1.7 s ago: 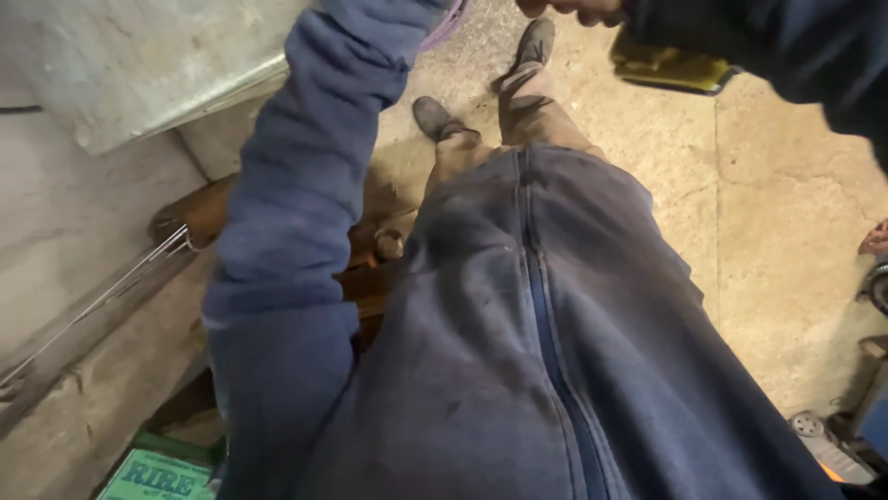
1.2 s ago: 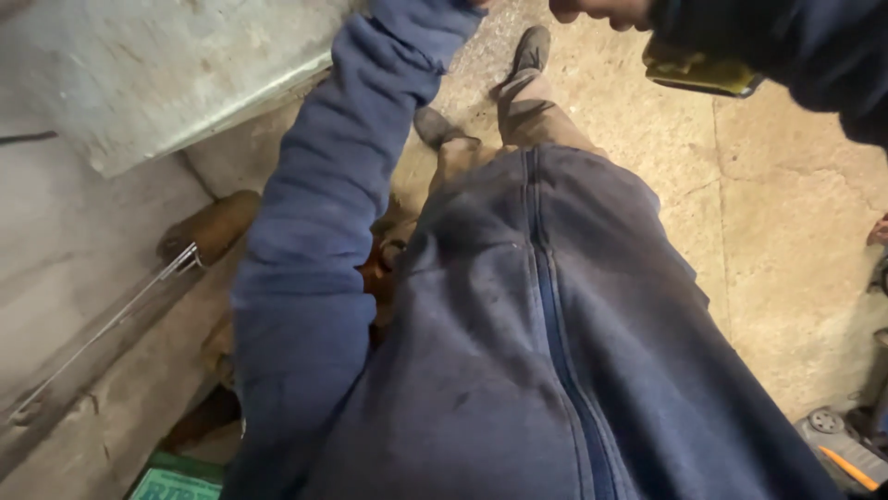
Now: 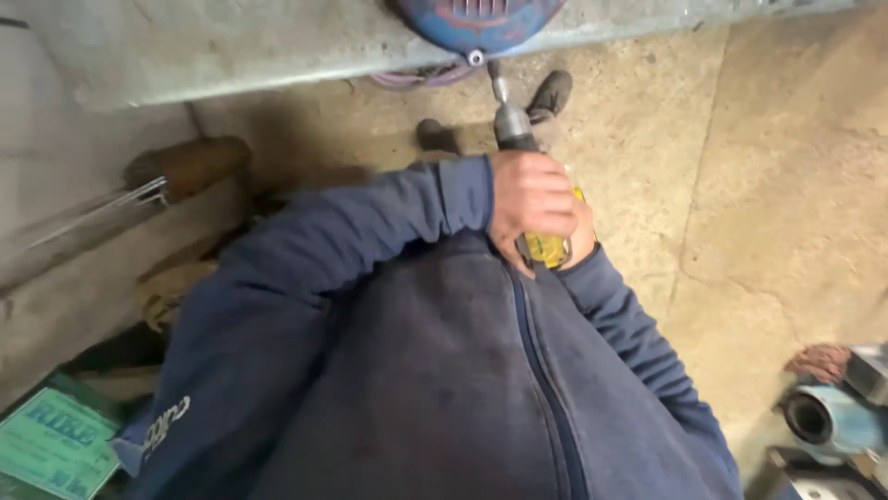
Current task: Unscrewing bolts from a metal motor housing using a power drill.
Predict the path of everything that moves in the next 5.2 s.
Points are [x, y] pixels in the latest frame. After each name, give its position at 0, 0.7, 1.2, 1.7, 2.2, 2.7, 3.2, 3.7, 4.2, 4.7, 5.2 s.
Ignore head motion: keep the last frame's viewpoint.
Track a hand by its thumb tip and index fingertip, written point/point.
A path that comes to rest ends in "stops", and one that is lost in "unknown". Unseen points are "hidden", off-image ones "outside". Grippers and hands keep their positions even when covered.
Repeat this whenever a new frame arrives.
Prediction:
left hand: [535, 275]/[563, 222] [539, 272]/[564, 221] [538, 273]/[569, 223] [536, 273]/[564, 223] [532, 272]/[560, 223] [525, 272]/[547, 224] [523, 271]/[544, 221] [524, 271]/[544, 222] [522, 270]/[543, 223] [523, 273]/[546, 228] [522, 273]/[549, 230]
right hand: [525, 218]/[529, 195] [520, 222]/[526, 200] [519, 225]/[526, 203] [515, 223]/[522, 195] [517, 216]/[524, 194] [511, 215]/[524, 177] [509, 213]/[523, 169] [508, 217]/[522, 168] [507, 217]/[518, 174] stops

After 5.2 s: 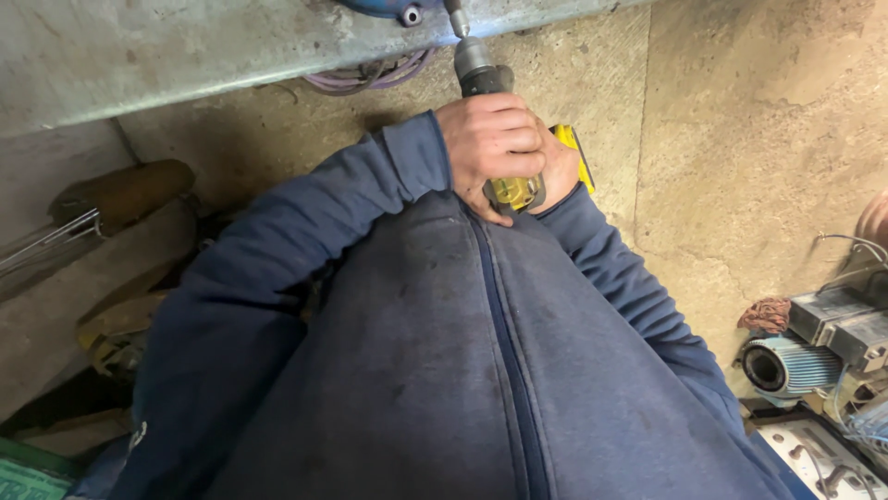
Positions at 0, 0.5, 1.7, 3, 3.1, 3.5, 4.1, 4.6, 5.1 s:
yellow and black cordless drill: [502, 146] [503, 145] [502, 149] [493, 149] [495, 145] [495, 145] [495, 145] [466, 161] [473, 148]
left hand: [510, 220]/[535, 166] [511, 224]/[535, 169] [510, 225]/[534, 173] [513, 224]/[531, 168] [517, 223]/[532, 169] [522, 222]/[539, 166] [518, 222]/[538, 160] [501, 241]/[504, 167] [509, 233]/[509, 162]
right hand: [489, 166]/[494, 129] [489, 163]/[496, 127] [487, 168]/[496, 131] [493, 162]/[495, 133] [492, 161]/[494, 128] [494, 164]/[488, 132] [495, 166]/[488, 126] [471, 186]/[454, 146] [482, 172]/[470, 118]

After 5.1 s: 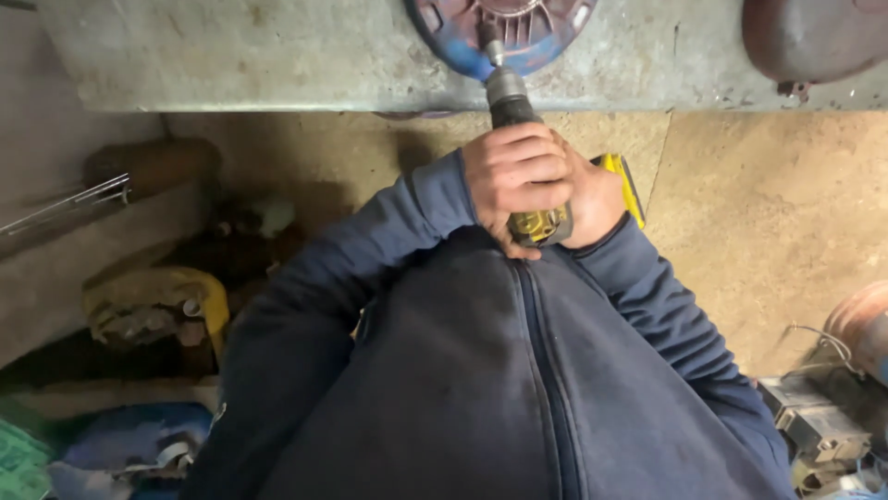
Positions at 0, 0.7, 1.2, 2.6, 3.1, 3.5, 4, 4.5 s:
yellow and black cordless drill: [526, 178] [522, 170] [519, 160] [608, 239] [602, 216] [582, 216] stops
blue and red ribbed motor end cover: [502, 18] [502, 18] [502, 18] [533, 57] [513, 61] stops
left hand: [545, 260]/[561, 196] [538, 251]/[558, 169] [535, 241]/[550, 159] [523, 87]/[500, 10] [604, 165]/[610, 185] [591, 160]/[589, 163] [579, 163]/[580, 166] [572, 165]/[571, 166]
right hand: [525, 202]/[527, 152] [528, 195]/[539, 130] [522, 195]/[536, 129] [608, 267]/[617, 221] [601, 253]/[641, 195] [586, 234]/[618, 182] [589, 236]/[609, 190] [584, 239]/[598, 183]

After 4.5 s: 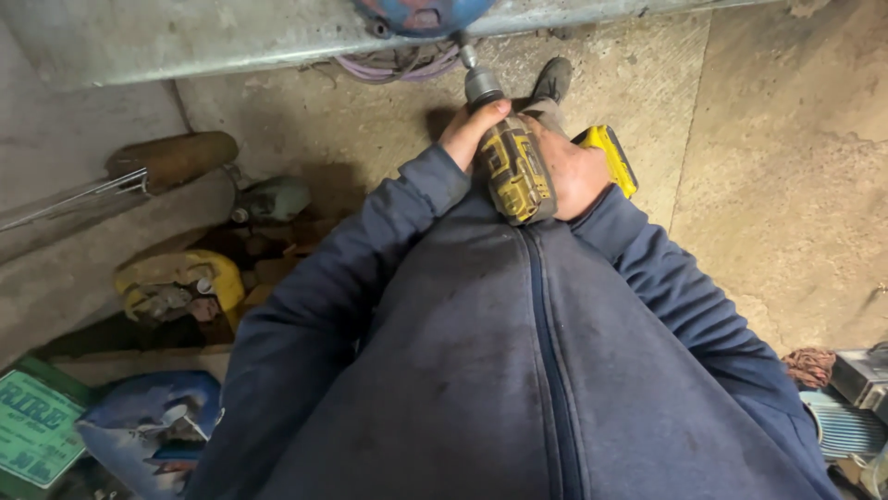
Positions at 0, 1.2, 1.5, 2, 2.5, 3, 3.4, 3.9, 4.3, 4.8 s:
yellow and black cordless drill: [512, 161] [510, 156] [503, 154] [504, 159] [509, 146] [534, 141] stops
left hand: [499, 101]/[508, 104] [501, 96]/[510, 94] [491, 96]/[504, 88] [488, 98]/[502, 91] [499, 94]/[512, 90] [523, 86]/[535, 83] [515, 86]/[527, 65] stops
right hand: [518, 180]/[522, 116] [509, 170]/[517, 106] [505, 167]/[506, 106] [509, 153]/[499, 111] [507, 163]/[493, 111] [524, 136]/[516, 99] [522, 138]/[522, 92] [518, 145]/[506, 112] [525, 138]/[516, 95] [525, 135]/[523, 87]

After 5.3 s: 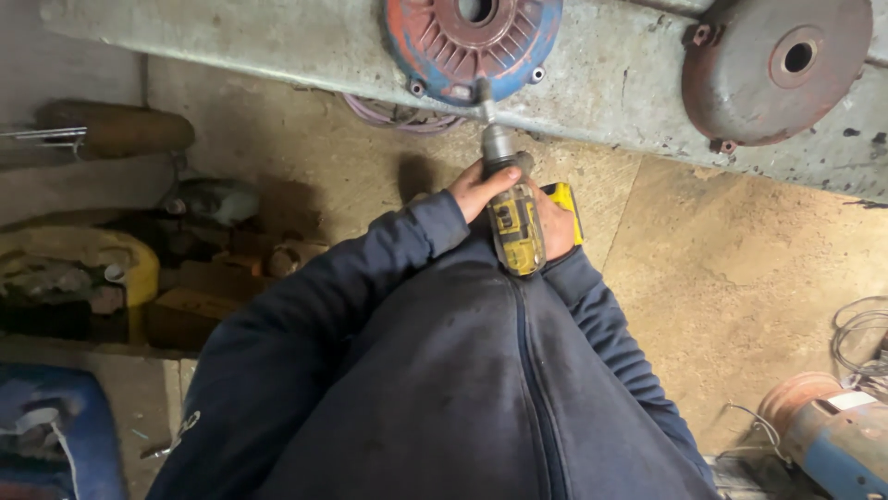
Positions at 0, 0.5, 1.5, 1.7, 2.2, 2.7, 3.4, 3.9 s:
left hand: [513, 174]/[524, 160] [517, 175]/[526, 166] [511, 180]/[520, 177] [510, 178]/[520, 178] [506, 177]/[518, 178] [508, 176]/[517, 173] stops

